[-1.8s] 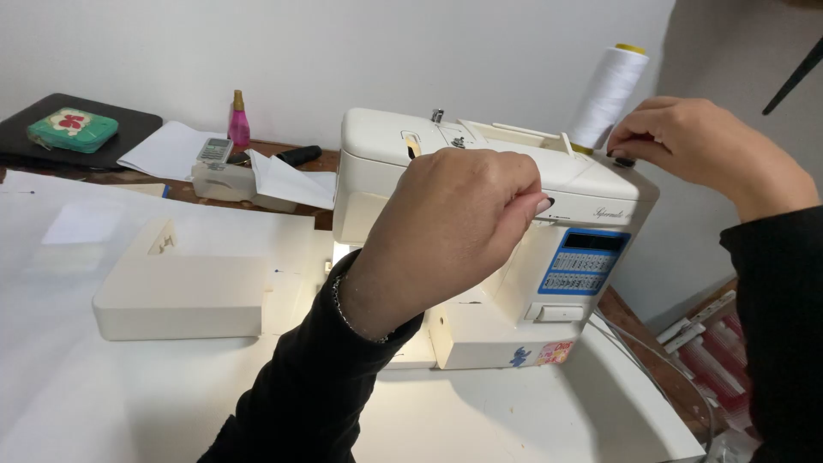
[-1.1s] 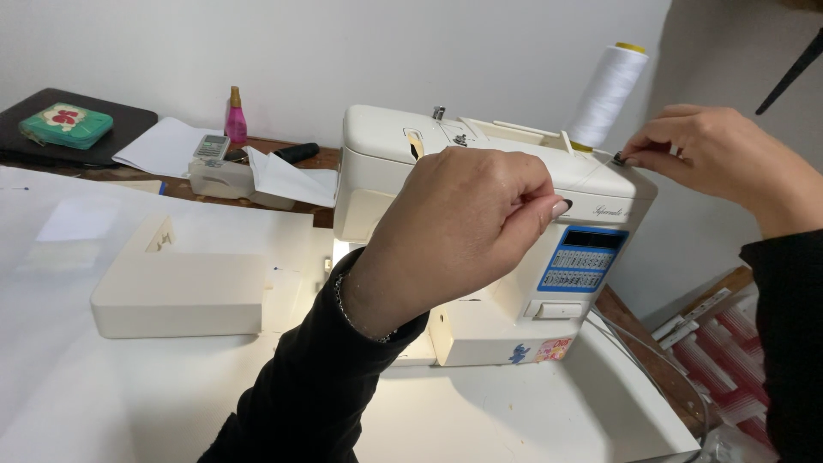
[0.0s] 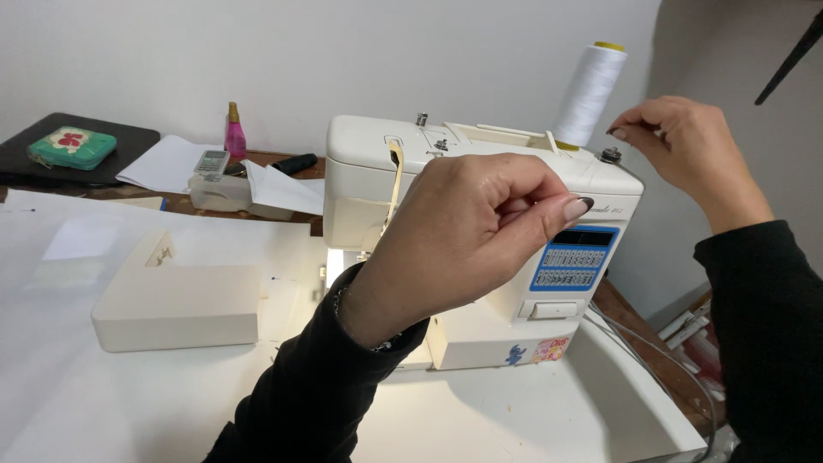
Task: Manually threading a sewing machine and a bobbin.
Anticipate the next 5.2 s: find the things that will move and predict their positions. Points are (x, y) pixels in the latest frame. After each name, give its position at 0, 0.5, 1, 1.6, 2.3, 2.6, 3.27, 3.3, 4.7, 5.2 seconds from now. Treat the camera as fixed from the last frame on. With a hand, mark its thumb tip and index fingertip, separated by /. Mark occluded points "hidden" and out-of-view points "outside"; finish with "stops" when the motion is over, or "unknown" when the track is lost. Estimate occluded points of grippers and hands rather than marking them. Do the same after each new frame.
strand of white thread: (595, 179) (598, 175) (595, 179) (576, 163) (577, 164) (577, 167) (589, 167) (589, 167) (591, 150) (593, 155)
left hand: (572, 205)/(552, 220) (570, 206)/(545, 226) (568, 211)/(547, 221) (526, 177)/(510, 192) (524, 183)/(510, 192) (527, 192)/(506, 205) (541, 201)/(517, 212) (544, 200)/(520, 212) (555, 163)/(542, 180) (557, 180)/(539, 199)
right hand: (620, 133)/(621, 124) (673, 103)/(663, 106) (644, 157)/(658, 150) (654, 157)/(659, 158) (630, 133)/(629, 128) (650, 148)/(653, 141) (637, 130)/(635, 122) (642, 132)/(638, 125) (607, 145)/(609, 144) (613, 142)/(610, 133)

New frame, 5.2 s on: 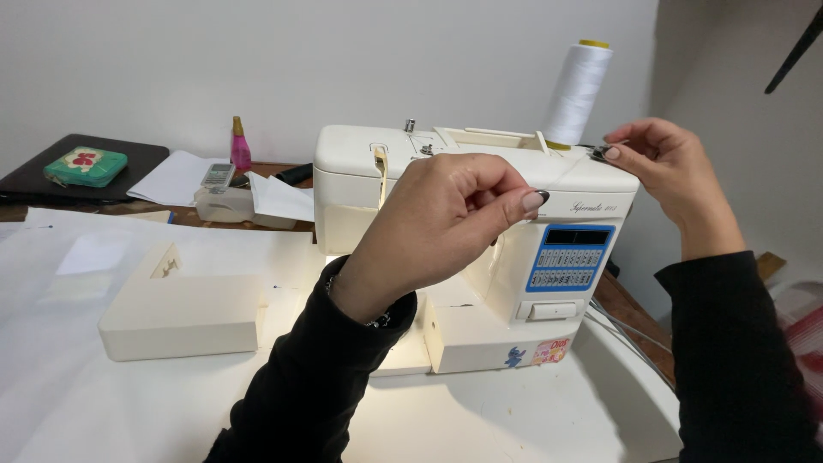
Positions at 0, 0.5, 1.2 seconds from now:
strand of white thread: (568, 171) (575, 176) (592, 181)
left hand: (534, 197)/(520, 216) (540, 211)/(534, 224) (558, 237)/(554, 241)
right hand: (613, 149)/(610, 139) (640, 132)/(616, 146) (648, 139)/(607, 149)

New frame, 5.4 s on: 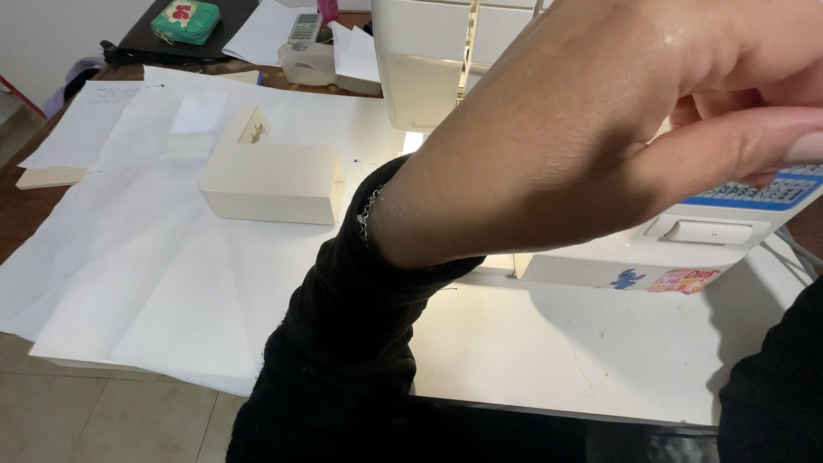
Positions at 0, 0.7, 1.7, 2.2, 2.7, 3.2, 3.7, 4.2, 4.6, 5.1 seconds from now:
left hand: (770, 139)/(734, 149) (761, 152)/(765, 144) (796, 147)/(801, 139) (820, 169)/(803, 155) (813, 168)/(800, 162) outside outside/(815, 205) outside outside/(822, 195) outside

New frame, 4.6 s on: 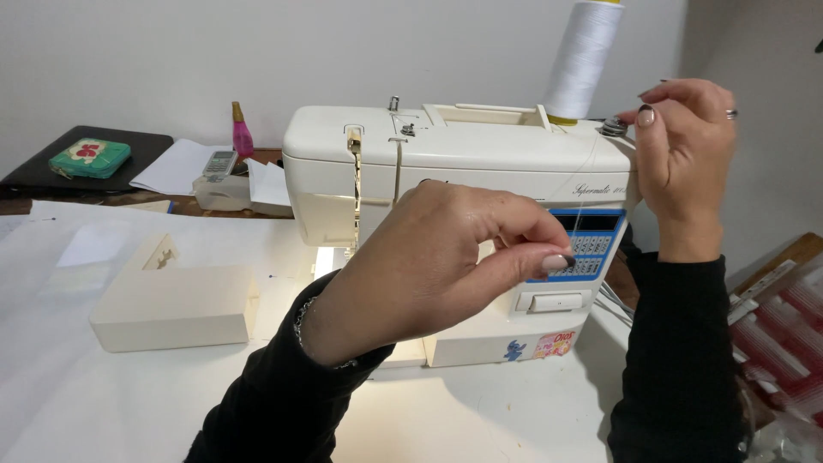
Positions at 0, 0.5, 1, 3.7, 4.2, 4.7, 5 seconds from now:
small metal bobbin: (615, 126) (613, 128) (614, 129) hidden hidden (606, 129) (585, 143)
strand of white thread: (583, 188) (590, 190) (579, 166) hidden hidden hidden (516, 276)
left hand: (561, 257)/(561, 254) (565, 266)/(566, 264) (545, 218)/(555, 217) (359, 359)/(337, 377) (317, 307)/(314, 304) outside outside

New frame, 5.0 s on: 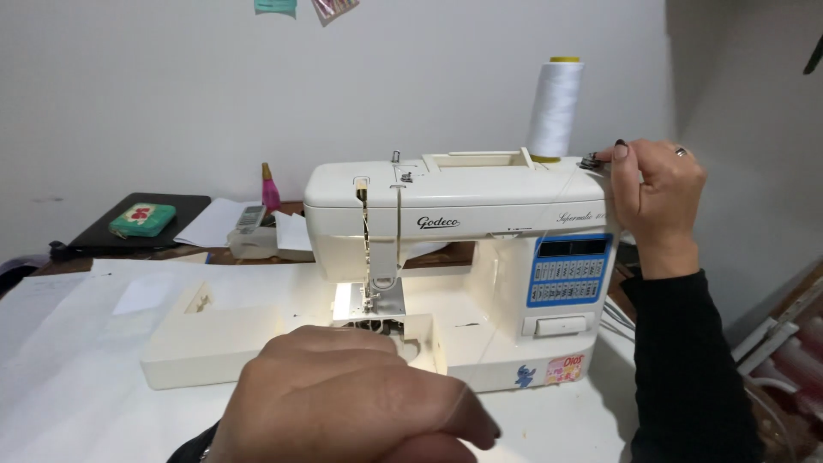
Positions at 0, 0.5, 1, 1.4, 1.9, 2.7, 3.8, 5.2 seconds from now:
small metal bobbin: (590, 162) (609, 151) (609, 151) (613, 153) (600, 145) (631, 141) (588, 150) (586, 148)
strand of white thread: (527, 270) (521, 237) (484, 215) (489, 212) (490, 230) (477, 206) (480, 220) (484, 244)
left hand: (482, 458)/(462, 441) (406, 339)/(414, 328) (371, 272)/(401, 282) (396, 292)/(410, 296) (446, 377)/(423, 368) (437, 309)/(423, 307) (423, 322)/(415, 313) (441, 381)/(403, 366)
right hand: (631, 149)/(607, 163) (651, 166)/(623, 192) (748, 197)/(713, 192) (645, 131)/(629, 151) (640, 130)/(622, 146) (653, 137)/(641, 136) (624, 141)/(608, 149) (619, 140)/(604, 147)

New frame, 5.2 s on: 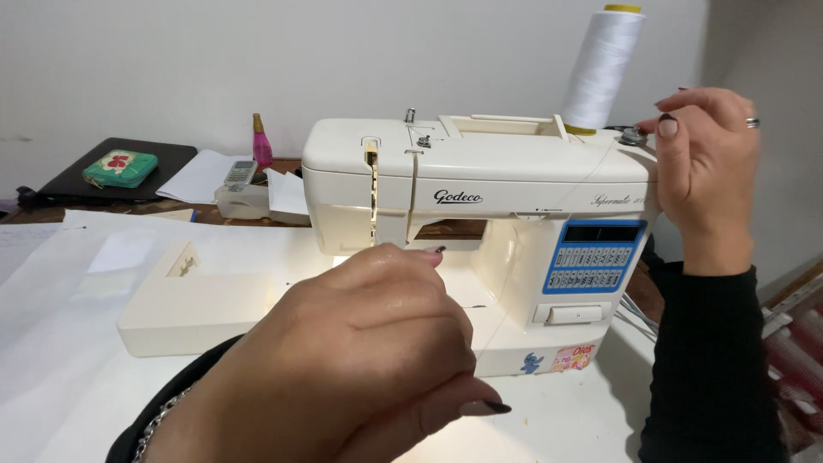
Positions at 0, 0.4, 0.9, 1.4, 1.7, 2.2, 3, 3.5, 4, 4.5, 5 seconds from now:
strand of white thread: (547, 244) (548, 244) (550, 244) (550, 258) (545, 230) (576, 234) (589, 236) (574, 220) (577, 230) (577, 223) (569, 190)
left hand: (489, 401)/(443, 381) (496, 405)/(441, 383) (494, 418)/(442, 386) (498, 429)/(440, 393) (490, 388)/(435, 368) (505, 364)/(487, 355) (525, 440)/(509, 425) (503, 364)/(494, 352) (517, 416)/(502, 360) (524, 433)/(525, 346) (513, 393)/(523, 288)

